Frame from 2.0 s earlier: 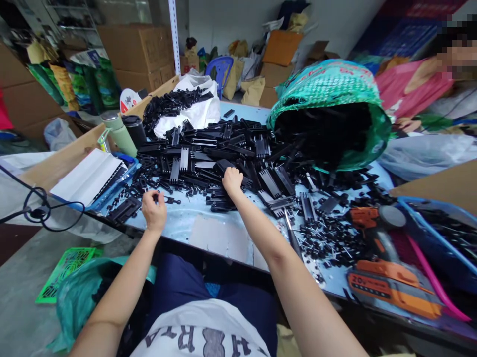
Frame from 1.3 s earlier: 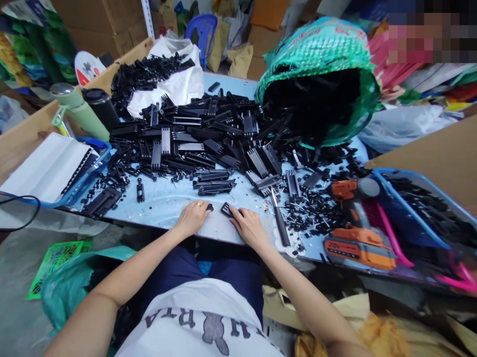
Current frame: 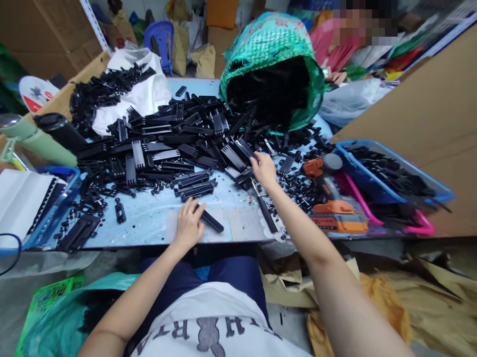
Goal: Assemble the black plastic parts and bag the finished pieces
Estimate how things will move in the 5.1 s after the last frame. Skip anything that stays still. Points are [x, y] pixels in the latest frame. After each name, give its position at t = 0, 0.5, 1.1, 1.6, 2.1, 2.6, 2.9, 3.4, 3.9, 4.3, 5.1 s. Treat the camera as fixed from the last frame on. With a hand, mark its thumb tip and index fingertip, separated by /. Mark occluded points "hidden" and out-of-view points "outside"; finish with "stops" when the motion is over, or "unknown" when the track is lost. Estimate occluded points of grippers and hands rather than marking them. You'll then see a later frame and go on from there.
black slotted plastic plate: [211, 220] [210, 219] [205, 216] [199, 217] [195, 221] [198, 218] [198, 218] [198, 218] [199, 220] [199, 218] [187, 225]
small black plastic hinge piece: [204, 224] [206, 236] [204, 233] [208, 227] [212, 220] [193, 229] [193, 229] [193, 229] [194, 232] [194, 229] [187, 233]
long black plastic arm: hidden [274, 132] [249, 184] [232, 224] [227, 220] [227, 222] [224, 225] [224, 225] [224, 225] [224, 225] [227, 233]
left hand: [200, 221]/[206, 205] [204, 221]/[211, 212] [208, 218]/[211, 213] [222, 229]/[217, 214] [221, 230]/[215, 217] [153, 194]/[152, 192] [174, 210]/[174, 206] [175, 220]/[178, 214] [181, 225]/[187, 219] [182, 224]/[187, 218] [195, 230]/[192, 236]
right hand: [251, 161]/[252, 155] [266, 148]/[270, 138] [250, 198]/[246, 194] [234, 230]/[235, 224] [232, 223]/[233, 218] [241, 209]/[240, 205] [259, 185]/[256, 183] [254, 187]/[251, 182] [214, 211]/[217, 211] [215, 219]/[215, 218] [185, 224]/[176, 217]

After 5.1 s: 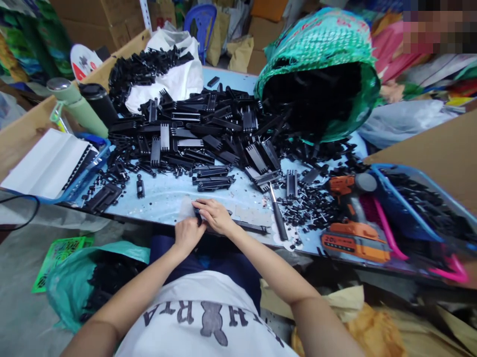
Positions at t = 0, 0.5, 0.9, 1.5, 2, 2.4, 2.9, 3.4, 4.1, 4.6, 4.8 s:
black slotted plastic plate: [201, 211] [200, 207] [219, 211] [236, 297] [212, 213] [215, 208] [213, 189] stops
small black plastic hinge piece: [200, 219] [207, 222] [213, 224] hidden hidden hidden hidden hidden hidden hidden hidden
long black plastic arm: [250, 226] [252, 232] [232, 226] [267, 310] [223, 221] [225, 214] hidden hidden hidden hidden hidden
black slotted plastic plate: hidden hidden hidden hidden hidden hidden [228, 153] [235, 212] [234, 209] [227, 209] [227, 208]
small black plastic hinge piece: hidden hidden hidden hidden hidden hidden hidden [175, 191] [218, 203] [221, 197] [222, 195]
left hand: [208, 218]/[203, 223] [209, 217]/[204, 220] [211, 218]/[211, 212] [224, 271]/[231, 257] [215, 227]/[218, 210] [215, 218]/[222, 205] [176, 178]/[167, 171] [180, 194]/[179, 188] [219, 206]/[223, 196] [218, 199]/[222, 190] [218, 199]/[222, 190]
right hand: [202, 210]/[193, 202] [201, 207]/[194, 199] [222, 227]/[228, 207] [262, 278]/[245, 279] [209, 192]/[214, 170] [204, 174]/[213, 159] [230, 156]/[230, 153] [241, 215]/[238, 202] [232, 203]/[225, 190] [228, 206]/[225, 190] [225, 207]/[223, 190]

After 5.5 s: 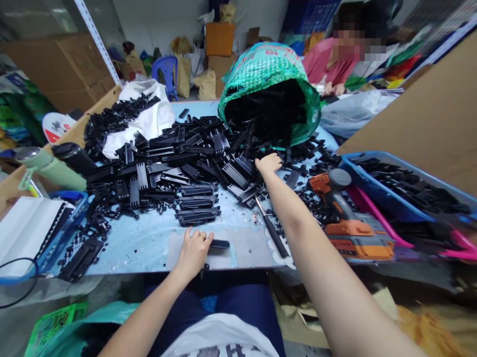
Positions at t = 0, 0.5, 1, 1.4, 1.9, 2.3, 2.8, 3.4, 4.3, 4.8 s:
black slotted plastic plate: [215, 245] [218, 250] [214, 244] [191, 250] [200, 246] [200, 247] [196, 250] stops
small black plastic hinge piece: [206, 266] hidden hidden hidden hidden hidden [215, 247] [187, 264] stops
long black plastic arm: hidden hidden [284, 167] [226, 226] [230, 265] [231, 260] [229, 253] [221, 261] [225, 260] [225, 260]
left hand: [205, 244]/[214, 236] [208, 247]/[215, 239] [205, 247]/[211, 237] [218, 237]/[218, 226] [228, 258]/[223, 239] [231, 269]/[221, 240] [225, 259]/[218, 244] [157, 216]/[158, 213] [171, 243]/[167, 245] [179, 244]/[174, 242]
right hand: [257, 160]/[276, 156] [256, 169]/[269, 166] [279, 175]/[282, 173] [225, 236]/[223, 235] [239, 266]/[245, 257] [238, 262]/[243, 253] [237, 253]/[241, 248] [236, 245]/[236, 236] [268, 208]/[264, 200] [224, 241]/[222, 238]

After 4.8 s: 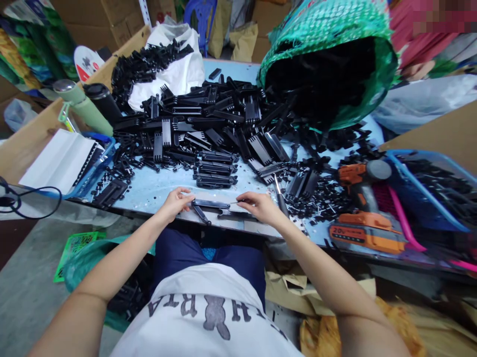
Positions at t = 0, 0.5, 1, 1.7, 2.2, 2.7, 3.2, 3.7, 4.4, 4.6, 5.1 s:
black slotted plastic plate: [212, 204] [209, 205] [221, 208] [238, 281] [212, 195] stops
long black plastic arm: [238, 215] [238, 215] [231, 217] [263, 291] [227, 200] hidden hidden hidden hidden hidden hidden
black slotted plastic plate: [273, 171] [273, 171] [273, 171] [273, 171] [263, 173] [256, 181] [254, 208] [254, 214] [253, 215] [254, 214] outside
small black plastic hinge piece: hidden hidden hidden hidden hidden hidden [150, 165] [195, 210] [218, 212] [218, 209] [222, 208]
left hand: [198, 198]/[192, 196] [197, 199]/[196, 197] [218, 219]/[217, 200] [219, 251]/[234, 253] [225, 209]/[228, 194] [153, 172]/[150, 165] [155, 166]/[149, 166] [196, 210]/[193, 208] [219, 216]/[219, 212] stops
right hand: [240, 203]/[238, 201] [227, 204]/[224, 204] [230, 222]/[227, 206] [218, 256]/[216, 257] [266, 177]/[261, 163] [260, 191]/[259, 178] [247, 216]/[253, 203] [245, 219]/[253, 205] [245, 219]/[255, 208] [246, 219]/[251, 206] outside

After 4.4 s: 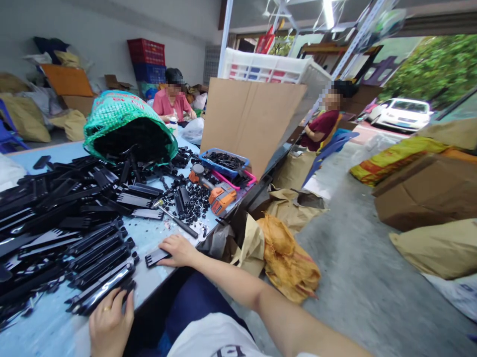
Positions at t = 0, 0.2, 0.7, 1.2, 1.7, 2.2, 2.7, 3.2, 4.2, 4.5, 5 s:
black slotted plastic plate: [158, 257] [159, 255] [254, 188] [154, 258] [121, 270] [137, 289] [128, 293] [119, 300] [115, 307] [117, 305] [124, 292]
small black plastic hinge piece: [127, 291] [127, 287] [125, 286] [134, 262] [114, 272] hidden hidden hidden [138, 288] [130, 298] [115, 318]
long black plastic arm: hidden hidden hidden hidden hidden hidden hidden [161, 247] [150, 281] [152, 277] [162, 263]
left hand: [131, 293]/[128, 289] [129, 292]/[127, 289] [131, 289]/[127, 287] [131, 268]/[120, 255] [105, 283]/[102, 265] [126, 299]/[119, 275] [127, 289]/[135, 274] [121, 293]/[127, 277] [147, 292]/[132, 286] [149, 295]/[133, 277] [28, 312]/[32, 304]
right hand: [158, 266]/[161, 247] [158, 265]/[156, 249] [262, 181]/[263, 179] [143, 246]/[134, 241] [123, 276]/[114, 255] [141, 222]/[139, 214] [163, 185]/[163, 180] [163, 244]/[150, 250] [153, 278]/[156, 269] [156, 272]/[159, 262] [161, 218]/[161, 216]

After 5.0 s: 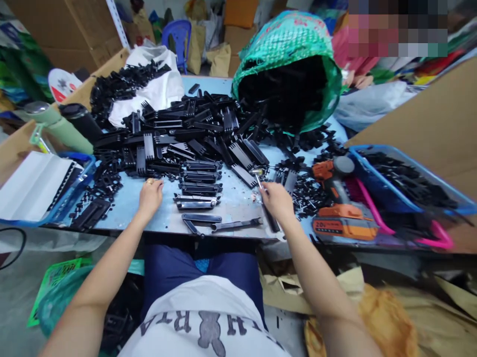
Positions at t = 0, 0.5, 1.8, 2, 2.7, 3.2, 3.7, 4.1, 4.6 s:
orange cordless drill: [340, 199] [340, 199] [340, 199] [340, 199] [340, 199] [336, 203] [330, 178] [215, 145] [211, 144]
black slotted plastic plate: [202, 218] [202, 218] [209, 220] [211, 219] [225, 241] [199, 219] [199, 219] hidden hidden
long black plastic arm: [237, 224] [237, 224] [228, 226] [223, 227] [231, 244] hidden hidden hidden hidden
left hand: [162, 186]/[164, 182] [178, 213]/[184, 216] [215, 233]/[215, 217] [211, 226]/[207, 214] [215, 242]/[213, 224] [221, 174]/[208, 165] [225, 181]/[210, 167] [227, 186]/[212, 169] [228, 187]/[212, 169]
right hand: [258, 189]/[258, 186] [262, 182]/[262, 180] [222, 231]/[218, 219] [225, 231]/[232, 222] [225, 215]/[232, 197] [315, 179]/[321, 187] [296, 164]/[302, 167] [199, 154]/[204, 152] [195, 159]/[198, 156]

